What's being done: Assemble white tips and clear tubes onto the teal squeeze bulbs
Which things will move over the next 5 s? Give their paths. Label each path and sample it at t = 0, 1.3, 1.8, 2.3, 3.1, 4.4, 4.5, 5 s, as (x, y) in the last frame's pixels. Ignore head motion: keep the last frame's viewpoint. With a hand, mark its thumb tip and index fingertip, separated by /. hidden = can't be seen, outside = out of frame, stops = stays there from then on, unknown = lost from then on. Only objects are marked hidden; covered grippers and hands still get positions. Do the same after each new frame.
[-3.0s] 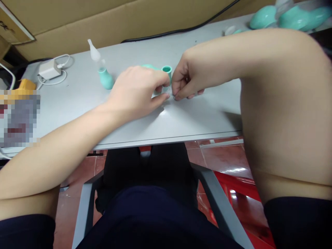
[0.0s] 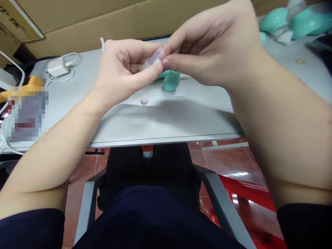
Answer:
teal squeeze bulb: (171, 80) (164, 69) (141, 59) (139, 59) (139, 64) (139, 69) (140, 71) (139, 78)
clear plastic tube: (154, 60) (191, 16) (172, 31) (165, 41) (160, 53) (154, 48) (150, 49) (147, 52)
small white tip: (144, 100) (144, 100) (144, 100) (144, 100) (144, 100) (144, 100) (146, 93) (159, 50)
left hand: (175, 62)/(169, 63) (166, 74)/(163, 71) (157, 44)/(152, 52) (145, 56)/(143, 58) (153, 64)/(147, 66) (156, 64)/(152, 56) (159, 70)/(147, 57) (154, 67)/(158, 43)
right hand: (158, 66)/(159, 65) (203, 6)/(211, 4) (175, 29)/(182, 26) (166, 43)/(168, 26) (156, 65)/(161, 48) (143, 105)/(140, 98) (146, 102)/(145, 101) (153, 57)/(161, 47)

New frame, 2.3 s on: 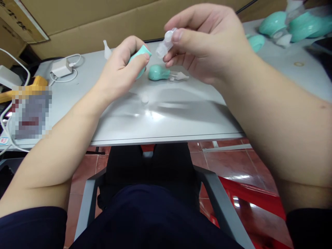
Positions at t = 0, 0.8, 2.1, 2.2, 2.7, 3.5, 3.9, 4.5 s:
teal squeeze bulb: (141, 60) (141, 65) (140, 70) (141, 72) (141, 79) (143, 74) hidden hidden
clear plastic tube: (166, 44) (161, 55) (156, 50) (152, 51) (148, 54) (154, 64) (154, 76) (152, 69)
small white tip: (145, 98) (145, 98) (145, 98) (147, 91) (160, 52) (161, 59) (159, 74) (157, 64)
left hand: (147, 58)/(145, 59) (154, 66)/(148, 67) (157, 65)/(153, 58) (160, 71)/(149, 58) (156, 68)/(160, 45) (154, 74)/(156, 72) (148, 85)/(148, 79) (157, 80)/(158, 76)
right hand: (167, 46)/(169, 29) (157, 66)/(162, 50) (144, 105)/(142, 98) (148, 102)/(146, 101) (155, 58)/(162, 49) (157, 66)/(161, 57) (159, 76)/(164, 72) (155, 67)/(161, 62)

